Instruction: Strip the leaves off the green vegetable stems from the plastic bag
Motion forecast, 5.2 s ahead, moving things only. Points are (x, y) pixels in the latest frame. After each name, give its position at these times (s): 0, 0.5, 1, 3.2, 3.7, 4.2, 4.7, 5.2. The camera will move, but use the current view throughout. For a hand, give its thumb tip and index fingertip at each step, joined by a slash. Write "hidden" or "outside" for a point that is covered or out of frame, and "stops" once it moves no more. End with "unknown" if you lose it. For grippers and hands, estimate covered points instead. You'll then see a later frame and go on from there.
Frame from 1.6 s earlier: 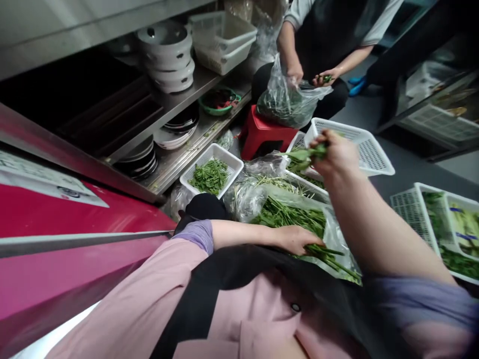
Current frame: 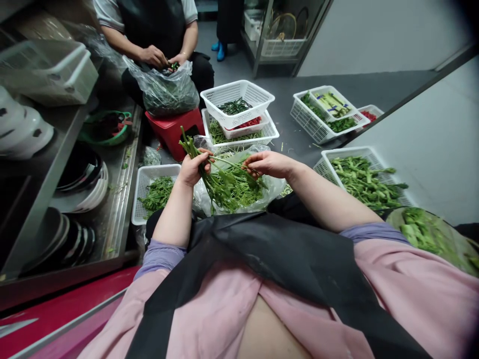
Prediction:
bunch of green vegetable stems: (205, 170) (195, 167) (190, 166) (186, 171) (194, 173) (188, 172) (182, 170) (183, 168)
left hand: (210, 154)/(209, 155) (197, 149)/(198, 152) (190, 152)/(192, 152) (172, 152)/(170, 152) (179, 153)/(178, 154) unknown
right hand: (246, 170)/(244, 168) (262, 145)/(269, 149) unknown

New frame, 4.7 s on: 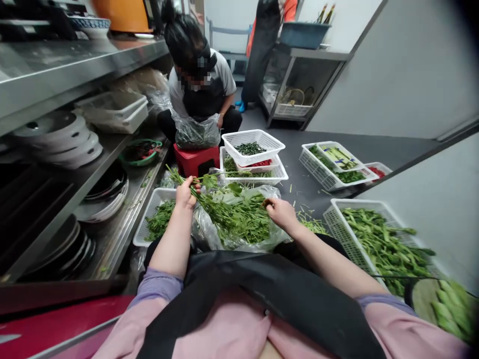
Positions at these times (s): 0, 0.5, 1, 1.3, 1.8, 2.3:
left hand: (193, 176)/(194, 178) (196, 176)/(198, 177) (196, 178)/(198, 178) (197, 179)/(199, 180) (202, 180)/(203, 181) (194, 177)/(194, 179)
right hand: (268, 205)/(261, 205) (245, 222)/(243, 224) (258, 187)/(256, 190) (257, 193)/(255, 190) (257, 200)/(255, 204) (262, 220)/(255, 212)

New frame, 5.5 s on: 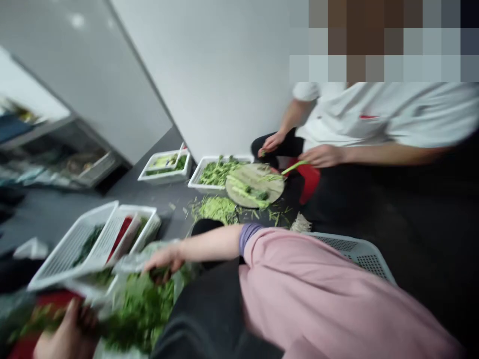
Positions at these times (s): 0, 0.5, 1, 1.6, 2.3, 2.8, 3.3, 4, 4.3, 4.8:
bunch of green vegetable stems: hidden hidden (110, 314) (96, 327) outside outside outside outside outside outside
handful of stripped green leaves: hidden hidden hidden (148, 266) hidden hidden (137, 284) (159, 291) (149, 276) (138, 322)

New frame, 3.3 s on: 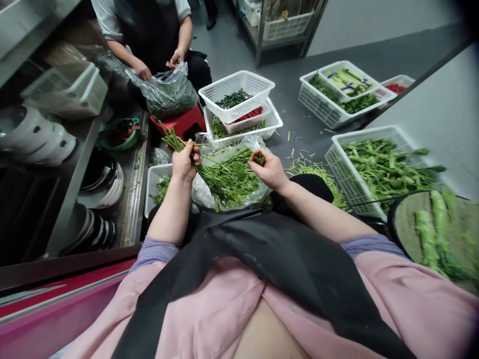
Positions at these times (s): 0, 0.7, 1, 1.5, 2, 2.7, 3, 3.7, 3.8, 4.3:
bunch of green vegetable stems: (198, 166) (199, 163) (200, 162) (208, 165) (205, 167) (208, 169) (209, 180) (211, 166) stops
handful of stripped green leaves: (259, 160) (258, 179) (262, 163) (242, 180) (258, 174) (259, 184) (259, 189) (232, 171) (232, 172) (249, 160)
left hand: (194, 135)/(192, 146) (198, 135)/(194, 145) (202, 134)/(197, 145) (212, 141)/(208, 149) (208, 141)/(205, 148) (214, 151)/(210, 154) (223, 166)/(217, 168) (222, 140)/(222, 147) (225, 141)/(224, 147) (227, 149)/(222, 151)
right hand: (245, 166)/(247, 165) (247, 169)/(251, 173) (254, 151)/(256, 155) (231, 172)/(233, 176) (251, 157)/(253, 163) unknown

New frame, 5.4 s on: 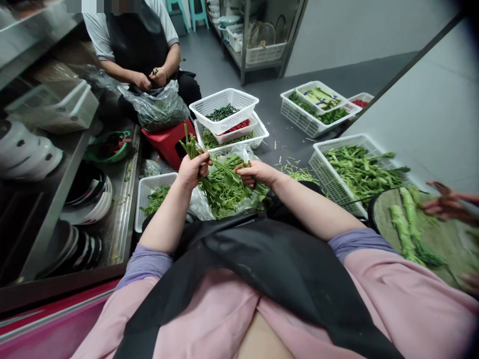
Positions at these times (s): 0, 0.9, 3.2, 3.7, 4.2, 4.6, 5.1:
bunch of green vegetable stems: (204, 173) (187, 168) hidden (193, 168) (189, 170) (197, 177) (195, 178)
handful of stripped green leaves: (245, 170) (239, 176) hidden (239, 169) (235, 170) (232, 170) (247, 174)
left hand: (211, 154)/(205, 157) (184, 151)/(181, 155) unknown
right hand: (234, 174)/(234, 175) (228, 178)/(226, 181) unknown

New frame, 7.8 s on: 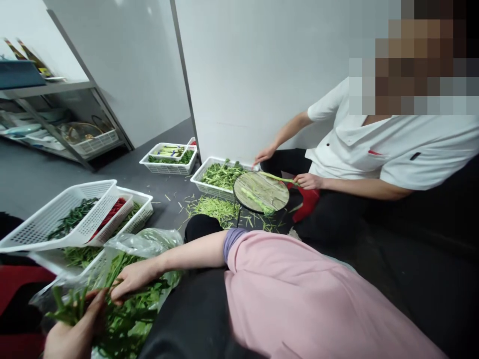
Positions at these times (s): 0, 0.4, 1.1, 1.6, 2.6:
bunch of green vegetable stems: (101, 314) outside outside outside outside
handful of stripped green leaves: hidden (139, 260) (141, 302) (144, 300) (134, 312)
left hand: (101, 296)/(104, 298) (18, 339)/(9, 358) (6, 348)/outside (13, 350)/outside (57, 325)/(52, 340)
right hand: (109, 314)/(119, 308) (106, 258)/(121, 273) (104, 320)/(112, 319) (110, 308)/(120, 304) (94, 328)/(101, 323)

